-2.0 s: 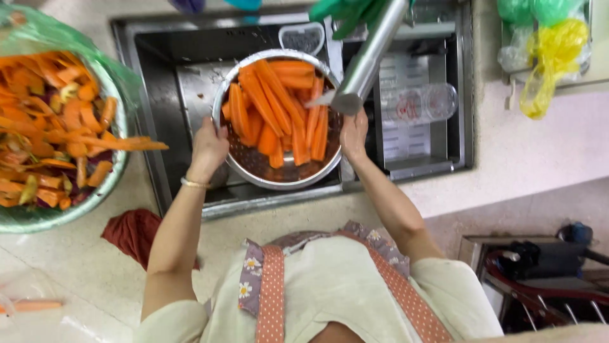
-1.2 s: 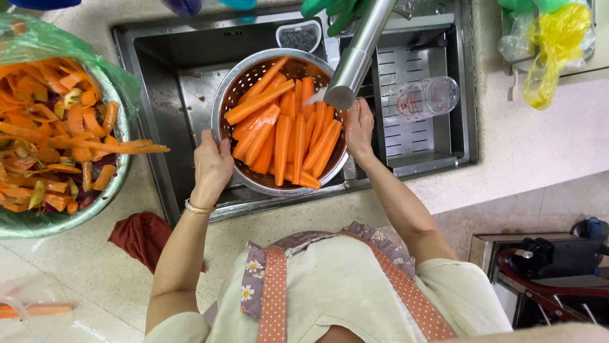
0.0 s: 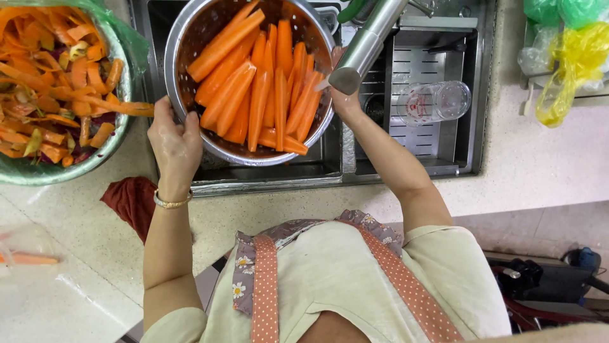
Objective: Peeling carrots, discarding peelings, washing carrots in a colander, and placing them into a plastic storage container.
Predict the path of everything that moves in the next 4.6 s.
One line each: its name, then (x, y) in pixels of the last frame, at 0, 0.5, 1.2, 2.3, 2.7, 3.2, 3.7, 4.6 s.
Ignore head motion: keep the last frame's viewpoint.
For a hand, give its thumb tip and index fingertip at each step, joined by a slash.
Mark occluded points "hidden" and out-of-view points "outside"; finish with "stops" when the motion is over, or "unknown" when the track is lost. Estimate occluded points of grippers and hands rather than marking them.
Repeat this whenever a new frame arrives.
steel colander: (251, 76) (364, 96) (369, 103) stops
clear plastic storage container: (24, 257) (24, 257) outside (265, 112) (265, 118) (268, 111) (245, 95) (264, 91)
long peeled carrot paired with a thin piece: (29, 258) (29, 258) outside (280, 82) (276, 107) (371, 108) (362, 88) (362, 88)
left hand: (190, 116)/(179, 101) (304, 132)/(297, 116) (7, 251)/outside (258, 129)/(247, 93) (236, 116)/(236, 96) (243, 122)/(247, 103) (225, 120)/(233, 108) (245, 82)/(237, 73)
right hand: (333, 62)/(329, 59) (441, 64)/(439, 79) (315, 64)/(309, 59) (259, 91)/(278, 81) (274, 91)/(277, 83) (374, 86)/(383, 72) (307, 85)/(283, 82) (267, 148)/(258, 141)

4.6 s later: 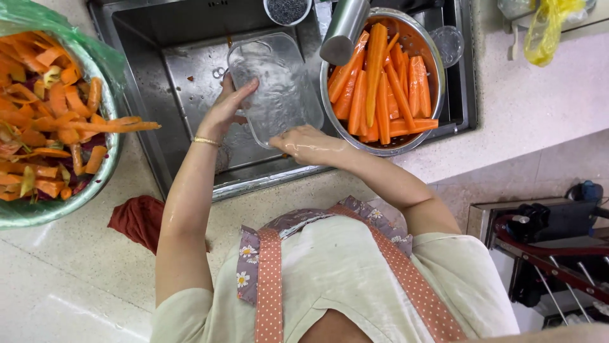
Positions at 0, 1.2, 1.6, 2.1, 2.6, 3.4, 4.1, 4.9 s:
clear plastic storage container: (275, 90) (235, 59) (236, 85) (260, 75) (243, 70) (298, 110) (327, 172) (325, 175)
handful of peeled carrots: hidden hidden hidden hidden (394, 88) (437, 51) (334, 180) (334, 180)
left hand: (252, 82)/(239, 74) (254, 105)/(232, 59) (255, 96)/(223, 41) (261, 87)/(199, 42) (238, 81)/(168, 55) (300, 126)/(229, 128) (352, 212)/(321, 172) (342, 224)/(334, 174)
right hand: (286, 148)/(275, 143) (385, 10)/outside (398, 72)/(410, 60) (382, 100)/(429, 63) (383, 92)/(413, 45) (417, 72)/(440, 20) (383, 98)/(390, 75) (408, 76)/(421, 46)

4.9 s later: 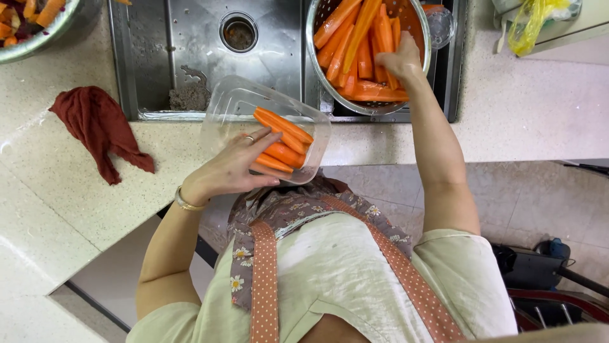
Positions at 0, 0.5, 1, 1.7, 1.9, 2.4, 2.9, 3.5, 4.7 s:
clear plastic storage container: (266, 131) (259, 127) (261, 120) (171, 112) (171, 112) (171, 112) (171, 112) (212, 119) (245, 136)
handful of peeled carrots: (383, 48) (331, 62) (231, 98) (231, 98) (231, 98) (231, 98) (231, 98) hidden hidden
handful of peeled carrots: hidden hidden hidden (271, 31) (267, 42) (274, 39) (307, 8) (219, 125) (238, 130)
small tapered peeled carrot: hidden hidden hidden hidden outside outside outside (220, 96) hidden
left hand: (271, 190)/(277, 136) (219, 139)/(206, 99) (222, 124)/(217, 93) (267, 31)/outside (285, 45)/outside (286, 41)/(262, 16) (304, 30)/outside (212, 139)/(212, 105) (179, 119)/(160, 101)
right hand: (378, 60)/(399, 33) (350, 84)/(346, 33) (336, 62)/(338, 40) outside outside outside outside (226, 105)/(221, 64) (300, 66)/(324, 13)

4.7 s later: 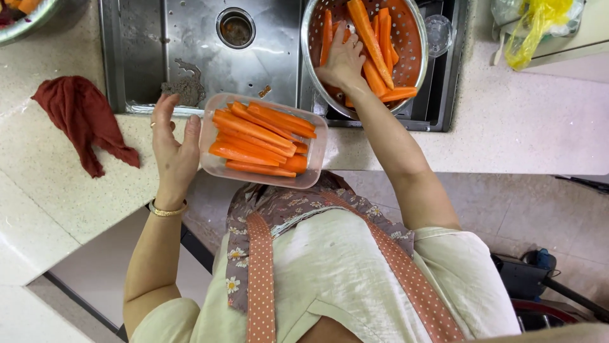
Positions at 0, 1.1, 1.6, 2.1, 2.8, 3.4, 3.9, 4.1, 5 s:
clear plastic storage container: (264, 141) (269, 136) (276, 135) (284, 136) (276, 141) (277, 137) (278, 141) (273, 141) (258, 147)
long peeled carrot paired with a thin piece: (371, 43) (371, 43) (371, 43) (386, 57) (375, 53) (389, 43) (401, 56) stops
handful of peeled carrots: (341, 59) (269, 130) (286, 152) (287, 156) (287, 156) hidden hidden hidden hidden
handful of peeled carrots: hidden hidden (401, 35) (401, 57) (316, 124) (286, 132) (280, 134) (280, 134) hidden
handful of peeled carrots: hidden hidden hidden hidden (370, 69) (370, 69) (369, 71) (363, 72) (272, 132)
left hand: (195, 117)/(177, 95) (196, 102)/(194, 86) (271, 159)/(279, 138) (257, 136)/(255, 110) (240, 123)/(241, 98) (295, 140)/(300, 119) (271, 116)/(276, 90) (234, 114)/(233, 91) (250, 159)/(224, 103)
right hand: (317, 72)/(348, 21) (289, 153)/(264, 104) (401, 40)/(415, 27) (377, 66)/(390, 40) (300, 134)/(293, 92) (393, 58)/(401, 35) (344, 76)/(381, 33) (335, 89)/(367, 21) (286, 134)/(301, 88)

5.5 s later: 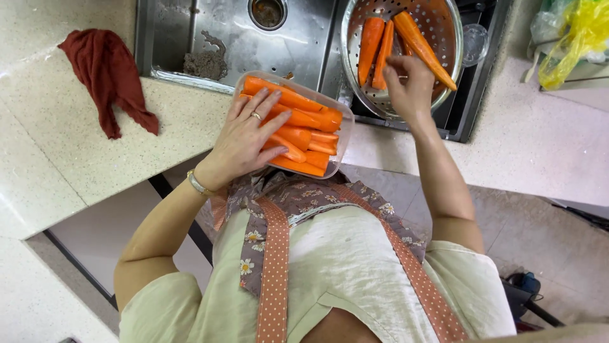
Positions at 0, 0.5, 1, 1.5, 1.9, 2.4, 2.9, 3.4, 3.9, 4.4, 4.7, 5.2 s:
steel colander: (402, 55) (402, 55) (402, 55) (402, 55) (402, 55) (402, 55) (402, 55) (402, 55) (402, 55) (402, 55) (402, 55) (399, 80)
clear plastic storage container: (291, 125) (299, 125) (303, 123) (301, 124) (303, 133) (304, 132) (293, 134) (297, 129) (296, 136) (283, 131) (153, 113) (78, 142)
long peeled carrot paired with a thin piece: (423, 50) (423, 50) (423, 50) (423, 50) (427, 63) (440, 46) (284, 114) (304, 130) (304, 135) (286, 124) (151, 105) (70, 137)
handful of peeled carrots: (285, 110) (303, 106) hidden hidden hidden hidden hidden hidden hidden hidden hidden hidden
pair of peeled carrots: (375, 52) (373, 67) (330, 95) (309, 116) (327, 131) (319, 143) (304, 151) (304, 151) (304, 157) (296, 148) (177, 123) (110, 150)
left hand: (283, 153)/(288, 120) (322, 123)/(324, 107) (291, 111)/(284, 66) (280, 128)/(284, 98) (306, 156)/(332, 128) (316, 151)/(330, 137) (284, 141)/(290, 117) (291, 132)/(282, 94) (252, 91)/(248, 74) (222, 93)/(223, 86) (72, 113)/(71, 108) (292, 34)/(295, 11)
right hand: (385, 71)/(388, 62) (362, 80)/(390, 48) (329, 120)/(333, 87) (317, 165)/(307, 160) (413, 66)/(432, 36) (408, 56)/(428, 35) (324, 129)/(315, 125) (306, 106)/(310, 99) (400, 63)/(411, 50) (338, 74)/(336, 55) outside (424, 45)/(455, 21)

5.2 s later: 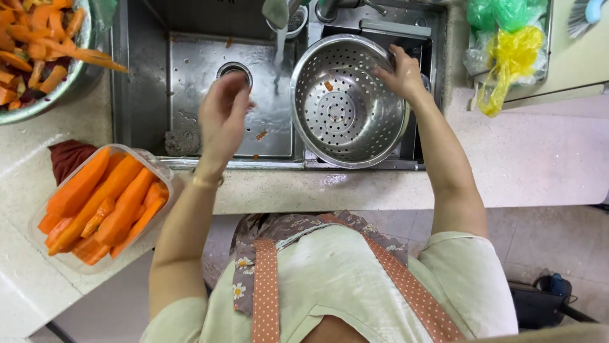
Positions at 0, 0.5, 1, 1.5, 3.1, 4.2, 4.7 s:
steel colander: (350, 101) (304, 81) (246, 78) (228, 55) (526, 119) hidden hidden
left hand: (243, 90)/(241, 74) (243, 89)/(226, 72) (223, 135)/(221, 121) (206, 114)/(169, 81) (310, 147)/(311, 114) (187, 209)/(173, 203) (106, 235)/(81, 235)
right hand: (376, 66)/(397, 39) (363, 41)/(370, 30) (223, 84)/(221, 37) (255, 111)/(247, 98) (517, 72)/(510, 81) unknown

